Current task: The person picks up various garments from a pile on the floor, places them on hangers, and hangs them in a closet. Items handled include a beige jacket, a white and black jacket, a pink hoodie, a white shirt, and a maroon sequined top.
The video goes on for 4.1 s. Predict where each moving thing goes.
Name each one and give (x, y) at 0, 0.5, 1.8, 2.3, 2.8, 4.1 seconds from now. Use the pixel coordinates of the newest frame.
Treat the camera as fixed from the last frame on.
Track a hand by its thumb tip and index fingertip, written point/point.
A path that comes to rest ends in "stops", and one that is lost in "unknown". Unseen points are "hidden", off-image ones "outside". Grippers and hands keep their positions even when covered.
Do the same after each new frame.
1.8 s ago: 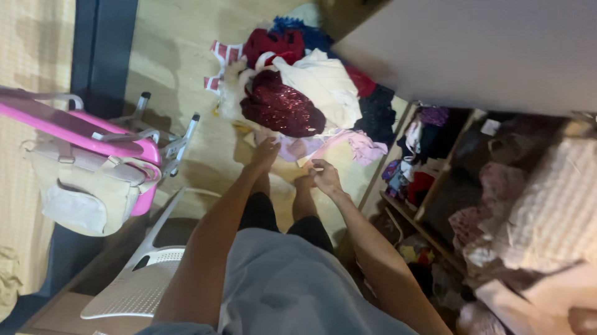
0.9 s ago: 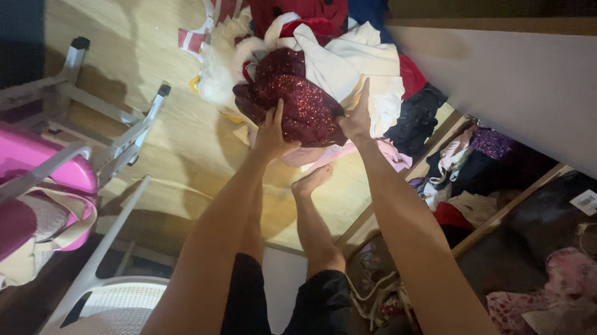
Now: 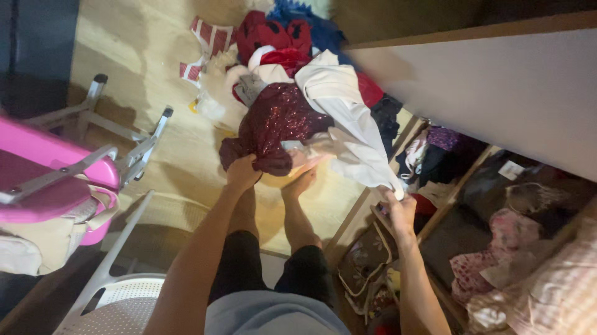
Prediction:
white shirt: (347, 121) (405, 180) (569, 270) outside outside outside
maroon sequined top: (275, 126) (280, 119) (288, 125) stops
left hand: (261, 169)/(256, 160) (307, 171)/(302, 143) outside outside outside outside
right hand: (381, 189)/(382, 189) (470, 236)/(461, 227) outside outside outside outside

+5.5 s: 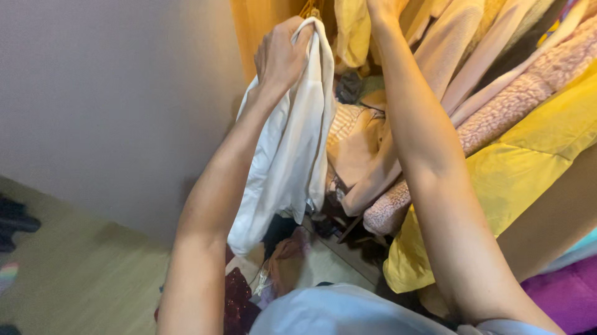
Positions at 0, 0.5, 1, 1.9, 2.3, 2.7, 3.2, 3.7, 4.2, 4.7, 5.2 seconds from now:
white shirt: (289, 140) (306, 145) (290, 155) (280, 167) (278, 172) (271, 176) (263, 178) (257, 180) (269, 175) (254, 176) (224, 209)
metal wire hanger: hidden hidden hidden hidden (381, 48) (367, 56) (384, 48) (382, 66) (364, 111) (306, 181) (275, 182)
left hand: (310, 25)/(307, 30) (309, 61)/(306, 65) (300, 81)/(298, 83) (289, 98)/(288, 97) (283, 107)/(281, 111) (276, 115)/(274, 119) (266, 116)/(265, 120) (263, 121)/(261, 125) (276, 111)/(273, 115) (259, 125)/(254, 127) (243, 180)/(237, 160)

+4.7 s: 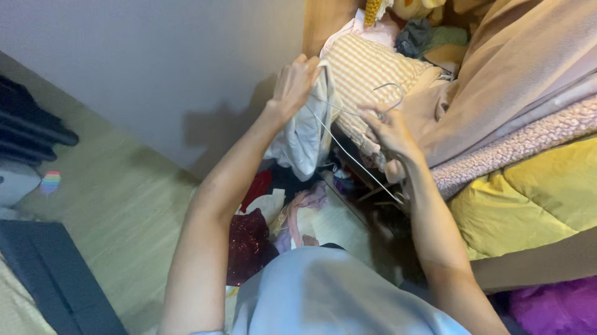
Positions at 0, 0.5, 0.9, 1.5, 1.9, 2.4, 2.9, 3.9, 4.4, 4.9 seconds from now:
white shirt: (306, 126) (278, 155) (258, 178) (213, 187) (215, 174) (298, 148) (391, 130) (488, 32) (435, 82) (417, 107)
metal wire hanger: (364, 140) (331, 135) (308, 156) (200, 151) (185, 128) (268, 55) outside hidden hidden hidden
left hand: (323, 68)/(316, 69) (308, 129)/(302, 106) (274, 150)/(261, 135) (177, 167)/(165, 157) (171, 152)/(166, 143) (257, 107)/(248, 82) (396, 83)/(412, 73) outside (446, 32)/(445, 34) (297, 161)/(301, 158)
right hand: (362, 116)/(359, 107) (321, 113)/(325, 114) (304, 135)/(296, 138) (281, 134)/(289, 133) (233, 146)/(237, 111) (286, 110)/(283, 104) (467, 43)/(475, 15) unknown

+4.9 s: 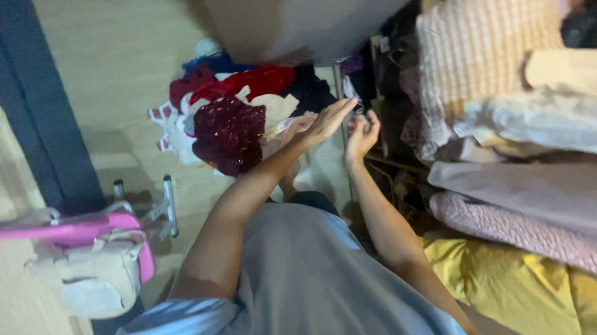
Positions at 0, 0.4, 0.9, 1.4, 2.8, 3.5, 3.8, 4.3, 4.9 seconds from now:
maroon sequined top: (229, 135) (229, 135) (218, 129) (225, 126) (244, 135) (250, 113) (258, 102) (288, 119) (312, 123)
left hand: (351, 103)/(353, 98) (243, 146)/(244, 149) (234, 139)/(214, 137) (248, 143)/(247, 154) (262, 154)/(247, 130) (213, 99)/(211, 87) (216, 77)/(221, 74) (286, 74)/(299, 78) (297, 86)/(294, 69)
right hand: (360, 118)/(368, 112) (268, 159)/(263, 157) (260, 147)/(259, 145) (270, 150)/(269, 147) (273, 117)/(272, 116) (323, 66)/(316, 71) (324, 76)/(320, 88) (314, 117)/(337, 101) (378, 109)/(400, 104)

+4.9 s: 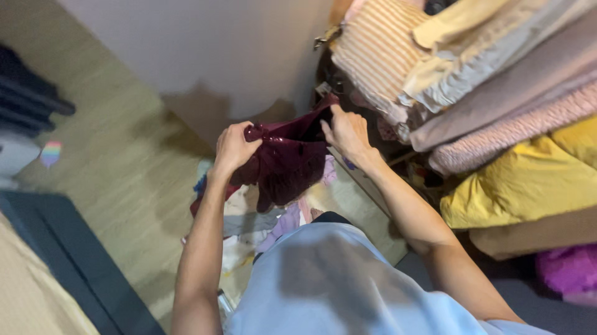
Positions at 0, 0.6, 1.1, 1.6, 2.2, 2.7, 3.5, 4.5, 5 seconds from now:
maroon sequined top: (287, 156) (359, 80) (398, 78) (423, 48) outside (550, 1) outside outside outside
left hand: (263, 139)/(256, 131) (322, 23)/(329, 24) (386, 46)/(374, 46) outside outside outside outside outside outside
right hand: (322, 122)/(332, 111) (422, 61)/(446, 65) (465, 53)/(489, 53) outside outside outside outside outside outside

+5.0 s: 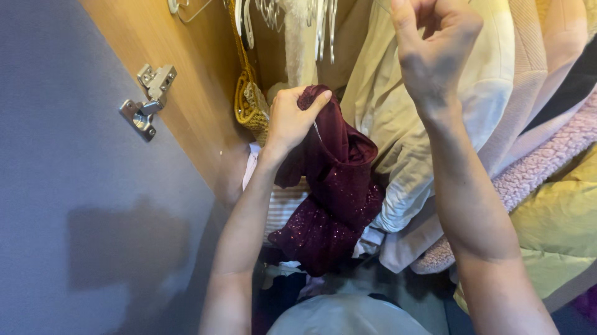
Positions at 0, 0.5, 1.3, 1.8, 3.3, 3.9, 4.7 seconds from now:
metal wire hanger: hidden hidden hidden hidden (345, 144) (356, 121) (376, 109)
bunch of empty white hangers: (323, 28) (380, 25) (385, 28) (414, 26) hidden (315, 50) (315, 50)
left hand: (328, 94)/(325, 93) (323, 100)/(319, 101) (314, 109)/(312, 112) (311, 113)/(308, 115) (297, 125)/(304, 122) (296, 102)/(294, 104) (276, 99)/(282, 108)
right hand: outside/(403, 21) (320, 56)/(318, 41) outside/(294, 8) outside/(301, 5) (347, 132)/(350, 141) (336, 119)/(348, 124) (397, 115)/(396, 110)

